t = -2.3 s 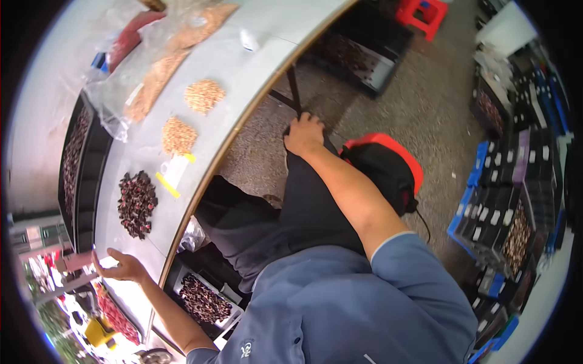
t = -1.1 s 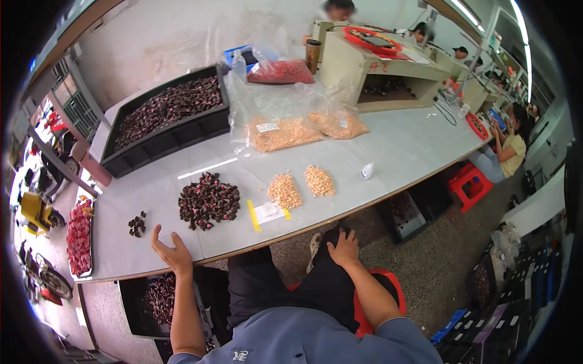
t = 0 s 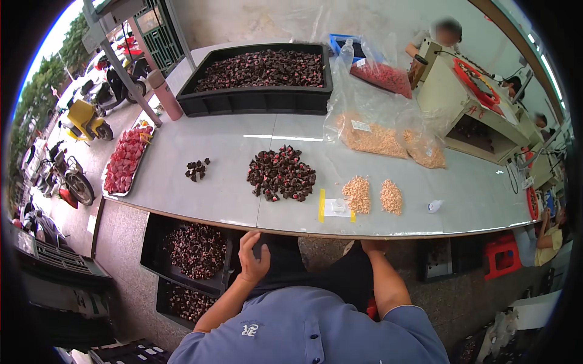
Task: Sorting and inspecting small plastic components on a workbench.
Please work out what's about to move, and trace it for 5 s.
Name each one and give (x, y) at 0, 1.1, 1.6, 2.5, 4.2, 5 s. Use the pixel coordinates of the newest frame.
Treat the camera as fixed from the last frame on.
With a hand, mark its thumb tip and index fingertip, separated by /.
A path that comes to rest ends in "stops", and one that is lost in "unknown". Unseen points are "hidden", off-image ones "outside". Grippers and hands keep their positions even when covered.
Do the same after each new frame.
left hand: (263, 244)/(257, 234) (250, 249)/(261, 256) (258, 251)/(269, 255) (292, 276)/(255, 254) (335, 289)/(343, 298) (342, 347)/(365, 338)

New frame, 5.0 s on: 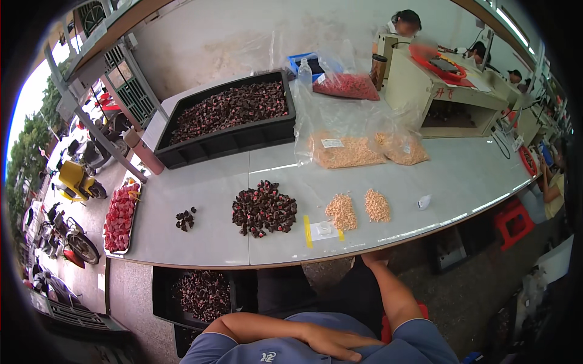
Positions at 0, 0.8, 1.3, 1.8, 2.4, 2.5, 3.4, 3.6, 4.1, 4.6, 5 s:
left hand: outside/(380, 349) outside/(393, 362) outside outside outside outside outside outside outside/(383, 353) outside outside
right hand: (361, 240)/(371, 231) (362, 240)/(370, 231) (371, 253)/(385, 238) stops

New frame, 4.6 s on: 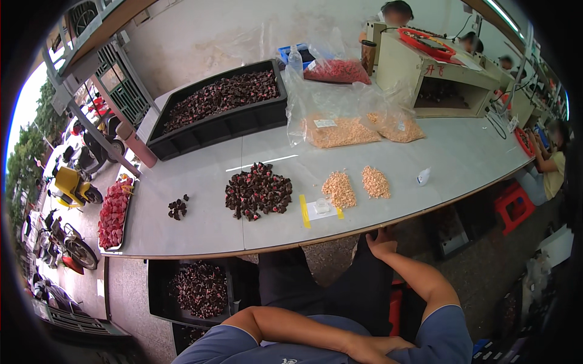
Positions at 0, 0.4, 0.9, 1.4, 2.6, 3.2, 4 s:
left hand: outside outside/(409, 356) outside/(408, 355) outside/(415, 363) (407, 358)/(414, 349) outside/(405, 362) outside/(410, 357)

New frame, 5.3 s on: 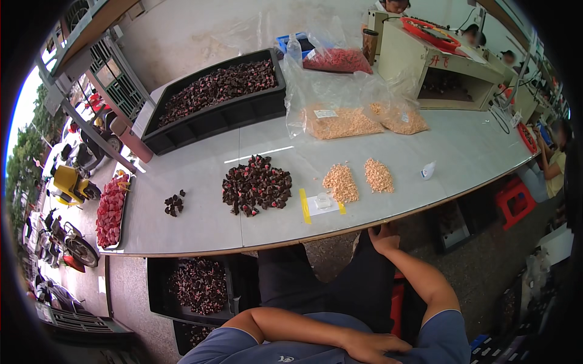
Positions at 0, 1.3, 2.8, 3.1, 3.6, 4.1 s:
left hand: outside/(410, 357) outside outside outside outside outside/(410, 358)

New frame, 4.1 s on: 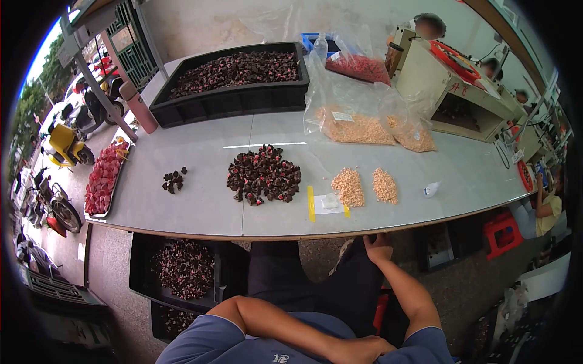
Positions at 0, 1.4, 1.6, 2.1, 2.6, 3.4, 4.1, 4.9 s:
left hand: outside outside outside outside (339, 338)/(343, 331) (340, 329)/(340, 323) (341, 331)/(341, 324) (325, 326)/(327, 320)
right hand: (365, 236)/(378, 228) (364, 236)/(377, 228) (363, 236)/(377, 226) (364, 236)/(378, 226) (367, 239)/(383, 227) (382, 248)/(401, 236) (391, 258)/(412, 246) (377, 259)/(397, 246)

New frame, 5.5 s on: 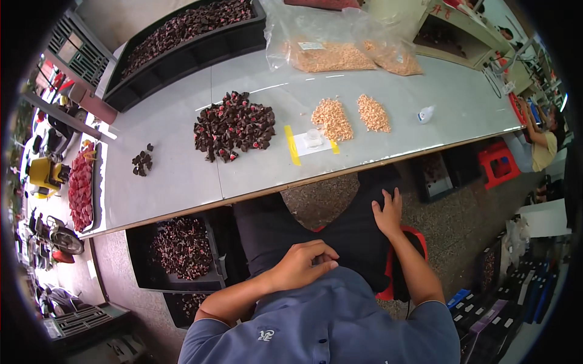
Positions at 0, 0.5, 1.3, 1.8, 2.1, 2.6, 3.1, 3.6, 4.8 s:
small dark brown plastic piece: hidden hidden hidden (281, 161) (287, 175) (293, 177) (300, 173) (298, 174) (302, 166)
tiny beige plastic piece: hidden hidden (347, 141) (352, 147) (353, 150) (354, 149) (304, 172) (302, 175) (328, 136)
left hand: (334, 263)/(335, 256) (264, 153)/(260, 145) (261, 168)/(267, 161) (278, 169)/(284, 160) (286, 183)/(292, 176) (293, 185)/(298, 180) (300, 176)/(302, 178) (299, 178)/(299, 181) (299, 171)/(303, 166)
right hand: (375, 204)/(386, 189) (384, 192)/(387, 183) (357, 146)/(354, 141) (358, 149)/(358, 144) (361, 150)/(361, 145) (358, 149)/(359, 147) (306, 172)/(309, 169) (309, 176)/(308, 172) (336, 135)/(336, 133)

